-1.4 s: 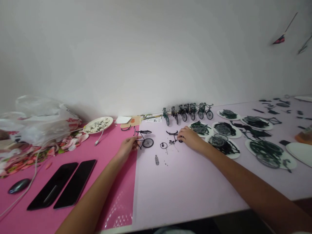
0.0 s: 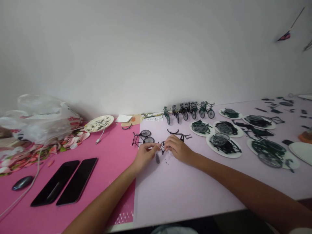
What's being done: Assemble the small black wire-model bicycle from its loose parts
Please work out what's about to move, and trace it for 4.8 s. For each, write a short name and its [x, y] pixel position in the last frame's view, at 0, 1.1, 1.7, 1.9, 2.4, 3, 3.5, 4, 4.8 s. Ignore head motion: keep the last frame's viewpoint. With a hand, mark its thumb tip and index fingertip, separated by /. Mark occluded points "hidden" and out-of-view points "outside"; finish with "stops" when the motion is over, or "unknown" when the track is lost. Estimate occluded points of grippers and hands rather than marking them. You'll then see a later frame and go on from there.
small black handlebar piece: [162, 149] [155, 148] [156, 148] [158, 149] [164, 154] [164, 155] [163, 155] [162, 156] hidden
left hand: [162, 144]/[160, 151] [156, 140]/[156, 143] [157, 141]/[157, 146] [158, 142]/[158, 147] [165, 148]/[166, 152] [165, 149]/[166, 154] [164, 150]/[167, 151] [165, 151]/[166, 152] [163, 147]/[161, 149]
right hand: [165, 147]/[164, 151] [165, 157]/[166, 162] [164, 153]/[164, 156] [164, 148]/[163, 151] [165, 145]/[165, 147] [165, 146]/[163, 149] [165, 147]/[165, 148] [164, 147]/[164, 149] [173, 138]/[171, 139]

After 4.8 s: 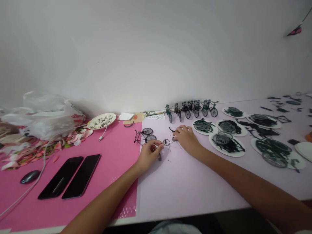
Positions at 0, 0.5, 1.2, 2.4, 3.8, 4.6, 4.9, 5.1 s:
small thin screwdriver: hidden hidden hidden hidden [179, 133] [170, 139] stops
left hand: [165, 145]/[163, 146] [164, 145]/[162, 146] [162, 144]/[161, 145] [162, 145]/[160, 145] [160, 144]/[161, 144] [159, 142]/[158, 142] stops
right hand: [175, 136]/[173, 137] [182, 136]/[177, 137] [184, 135]/[179, 134] [191, 128]/[190, 129] [177, 132]/[172, 131] [171, 139]/[165, 138] stops

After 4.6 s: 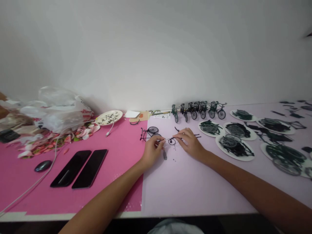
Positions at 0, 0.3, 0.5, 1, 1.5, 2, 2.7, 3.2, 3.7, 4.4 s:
small thin screwdriver: [177, 138] [177, 138] [177, 138] [178, 139] [177, 139] [177, 139] [175, 142] [175, 144] [175, 144] [176, 146]
left hand: [165, 141]/[164, 141] [165, 140]/[164, 141] [165, 140]/[164, 141] [165, 141]/[165, 141] [166, 140]/[165, 141] [167, 141]/[165, 142] [169, 143]/[168, 143] [170, 144]/[168, 145] [169, 144]/[168, 145] [168, 145]/[167, 147]
right hand: [177, 139]/[172, 137] [176, 139]/[171, 138] [176, 139]/[171, 138] [176, 139]/[171, 139] [176, 140]/[171, 139] [175, 140]/[173, 141] [175, 143]/[176, 145] [175, 142]/[178, 147] [174, 144]/[176, 147] [173, 148]/[173, 150]

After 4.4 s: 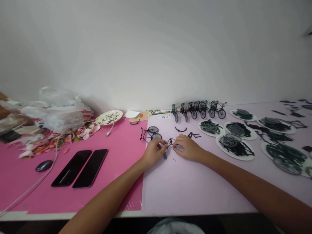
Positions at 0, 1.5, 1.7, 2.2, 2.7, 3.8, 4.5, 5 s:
small thin screwdriver: [176, 146] [178, 138] stops
right hand: [173, 148]/[173, 150] [175, 139]/[174, 142] [175, 139]/[175, 143] [175, 138]/[176, 142] [175, 138]/[175, 142] [173, 138]/[173, 144] stops

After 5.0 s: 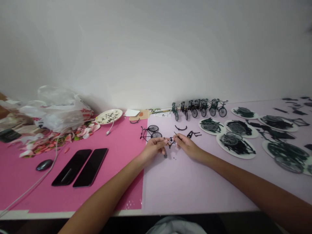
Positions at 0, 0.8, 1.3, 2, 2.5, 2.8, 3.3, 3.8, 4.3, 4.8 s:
small black handlebar piece: [170, 144] [170, 144] [169, 145] [171, 146] [171, 147] [170, 152] [166, 146] [165, 146] [166, 147] [167, 148]
small thin screwdriver: [177, 135] [177, 137] [176, 138] [177, 138] [177, 140] [176, 143] [176, 141] [177, 138] [177, 140] [176, 142]
left hand: [170, 141]/[168, 145] [170, 141]/[168, 146] [170, 141]/[169, 144] [172, 142]/[170, 145] [168, 144]/[172, 142] [174, 150]/[173, 144] [170, 142]/[168, 138] [168, 140]/[165, 139] [170, 142]/[167, 141] [171, 144]/[169, 142]
right hand: [174, 137]/[173, 141] [174, 138]/[175, 143] [173, 138]/[173, 142] [173, 139]/[174, 142] [174, 139]/[174, 143] [173, 143]/[172, 146] [175, 145]/[173, 141] [177, 139]/[175, 141] [173, 141]/[172, 143] [173, 142]/[171, 143]

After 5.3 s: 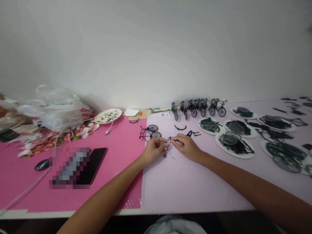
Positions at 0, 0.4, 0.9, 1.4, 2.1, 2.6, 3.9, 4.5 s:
small black handlebar piece: [166, 148] [167, 148] [166, 148] [166, 148] [166, 148] [166, 145] [172, 145] [172, 145]
left hand: [171, 144]/[168, 143] [171, 145]/[169, 144] [169, 143]/[168, 143] [168, 144]/[168, 144] [169, 144]/[169, 145] [168, 141]/[167, 141] [145, 133]/[140, 141] [148, 128]/[147, 132]

